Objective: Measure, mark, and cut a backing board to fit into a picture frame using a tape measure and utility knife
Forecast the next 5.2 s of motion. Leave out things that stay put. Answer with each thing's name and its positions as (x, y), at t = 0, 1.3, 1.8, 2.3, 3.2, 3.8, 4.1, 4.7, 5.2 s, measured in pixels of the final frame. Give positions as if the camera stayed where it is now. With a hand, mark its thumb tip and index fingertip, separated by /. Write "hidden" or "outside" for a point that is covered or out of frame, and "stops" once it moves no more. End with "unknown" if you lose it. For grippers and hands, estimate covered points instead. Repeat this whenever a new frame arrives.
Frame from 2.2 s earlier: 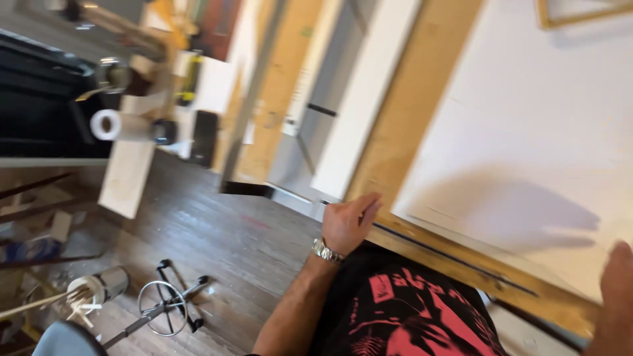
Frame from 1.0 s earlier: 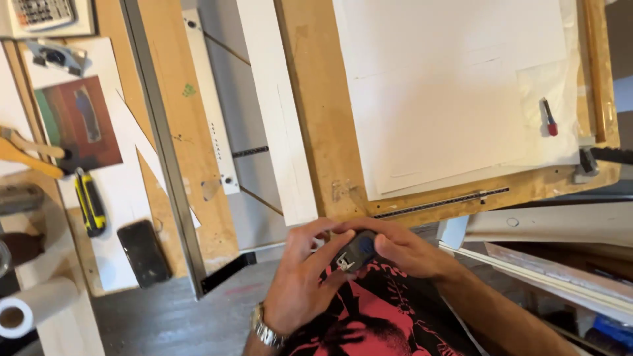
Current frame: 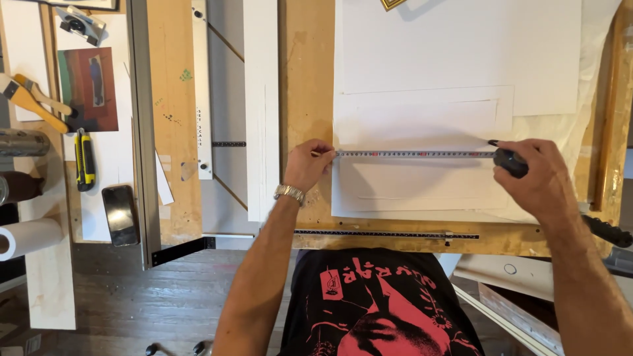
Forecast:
dark tape measure with wrist strap: (509, 162) (507, 152) (501, 197) (461, 260) (456, 247) (457, 245) (457, 242) (484, 289) (476, 335)
left hand: (333, 154)/(333, 155) (342, 150)/(337, 154) (336, 140)/(331, 141) (350, 182)/(348, 178) (371, 192)/(388, 172) (371, 190)/(388, 172) (371, 190)/(388, 172) (370, 190)/(388, 171) (369, 195)/(388, 173)
right hand: (497, 172)/(500, 145) (499, 161)/(502, 136) (486, 202)/(485, 197) (456, 238)/(454, 246) (455, 227)/(456, 235) (456, 226)/(458, 233) (456, 226)/(457, 233) (482, 276)/(479, 283) (477, 319)/(470, 326)

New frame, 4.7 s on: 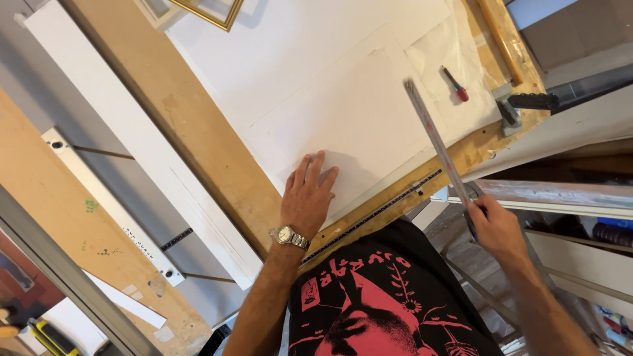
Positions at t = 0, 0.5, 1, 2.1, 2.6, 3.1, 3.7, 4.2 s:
dark tape measure with wrist strap: (475, 218) (491, 252) (497, 247) (499, 246) (479, 186) (429, 79) (418, 71) (426, 62)
left hand: (330, 195)/(334, 170) (333, 200)/(334, 171) (335, 203)/(334, 170) (336, 204)/(334, 167) (332, 193)/(329, 183) (285, 156)/(289, 157) stops
right hand: (467, 204)/(469, 209) (486, 236)/(484, 244) (492, 231)/(490, 238) (493, 229)/(492, 236) (465, 180)/(466, 179) (417, 82)/(423, 88) (411, 73)/(412, 76) (418, 69)/(420, 68)

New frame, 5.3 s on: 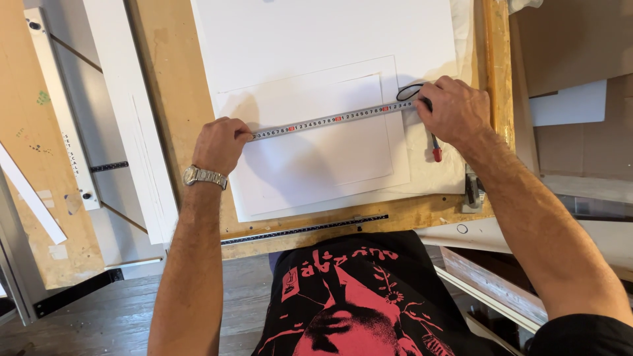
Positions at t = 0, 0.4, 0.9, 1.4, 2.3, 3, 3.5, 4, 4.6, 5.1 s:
dark tape measure with wrist strap: (428, 103) (426, 103) (427, 104) (427, 106) (420, 267) (404, 258) stops
left hand: (249, 137)/(249, 135) (248, 136)/(248, 135) (248, 136)/(248, 135) (249, 138)/(248, 136) (308, 115)/(317, 98) (360, 97)/(380, 79) (360, 97)/(380, 81) (360, 98)/(382, 80) stops
right hand: (418, 100)/(425, 98) (417, 100)/(422, 99) (417, 101)/(422, 100) (417, 101)/(423, 101) (419, 248)/(417, 253) (405, 238)/(403, 245) stops

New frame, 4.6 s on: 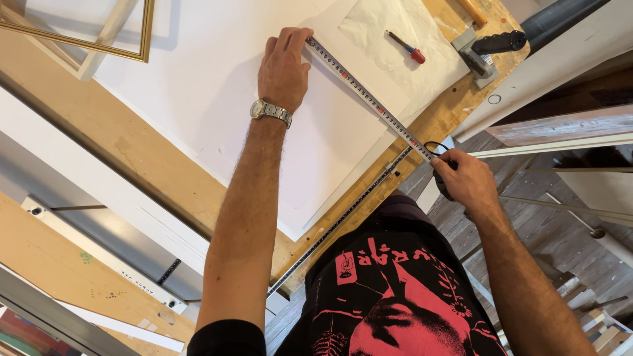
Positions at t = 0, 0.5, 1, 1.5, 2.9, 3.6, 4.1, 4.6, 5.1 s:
dark tape measure with wrist strap: (444, 178) (444, 178) (445, 179) (444, 179) (436, 119) (365, 58) (371, 43) outside outside
left hand: (304, 69)/(309, 34) (305, 69)/(309, 34) (304, 69)/(309, 35) (305, 68)/(309, 35) (207, 153)/(204, 140) (247, 198)/(236, 194) (256, 199)/(241, 193) stops
right hand: (436, 160)/(438, 164) (435, 161)/(438, 165) (435, 161)/(438, 164) (435, 160)/(438, 164) (425, 110)/(430, 106) (356, 63)/(365, 64) (361, 53)/(363, 49) (392, 9)/outside (393, 7)/(401, 2)

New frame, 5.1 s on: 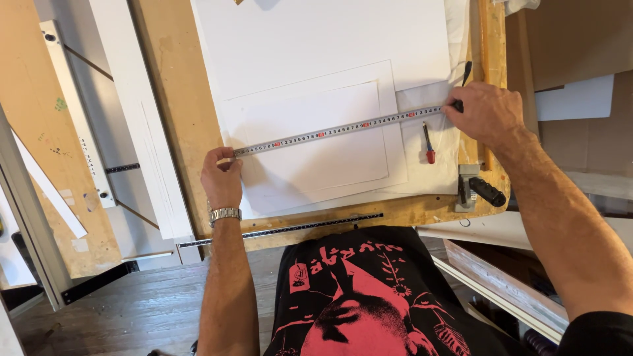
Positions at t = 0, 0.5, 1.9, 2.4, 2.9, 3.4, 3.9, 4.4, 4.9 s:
left hand: (238, 162)/(232, 151) (237, 161)/(232, 151) (237, 161)/(231, 149) (259, 184)/(247, 172) (276, 198)/(265, 186) (276, 198)/(263, 200) (274, 199)/(262, 193) (281, 195)/(260, 174) (281, 195)/(260, 175)

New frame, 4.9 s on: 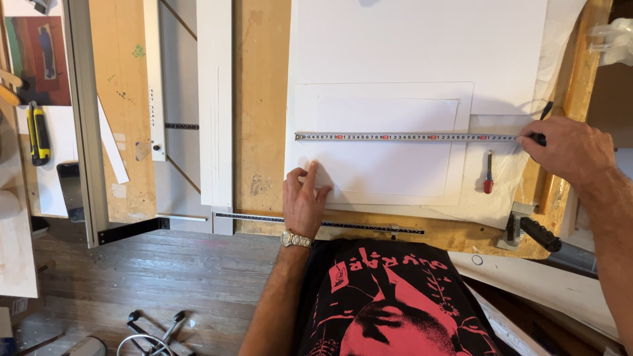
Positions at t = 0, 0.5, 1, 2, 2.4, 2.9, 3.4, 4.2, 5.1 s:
dark tape measure with wrist strap: (537, 139) (537, 137) (536, 136) (535, 136) (534, 138) (494, 155) (280, 186) (240, 155) (242, 147)
left hand: (328, 187)/(314, 162) (329, 184)/(316, 168) (340, 186)/(316, 166) (342, 185)/(314, 166) (342, 186)/(314, 166) (397, 203)/(370, 150) (293, 188)/(299, 165) (254, 164)/(270, 145) (252, 156)/(267, 139)
right hand: (521, 137)/(522, 137) (521, 135)/(523, 136) (520, 134)/(523, 137) (519, 135)/(522, 135) (519, 136)/(522, 137) (492, 131)/(494, 125) (399, 191)/(404, 181) (431, 186)/(454, 181) (433, 177)/(454, 173)

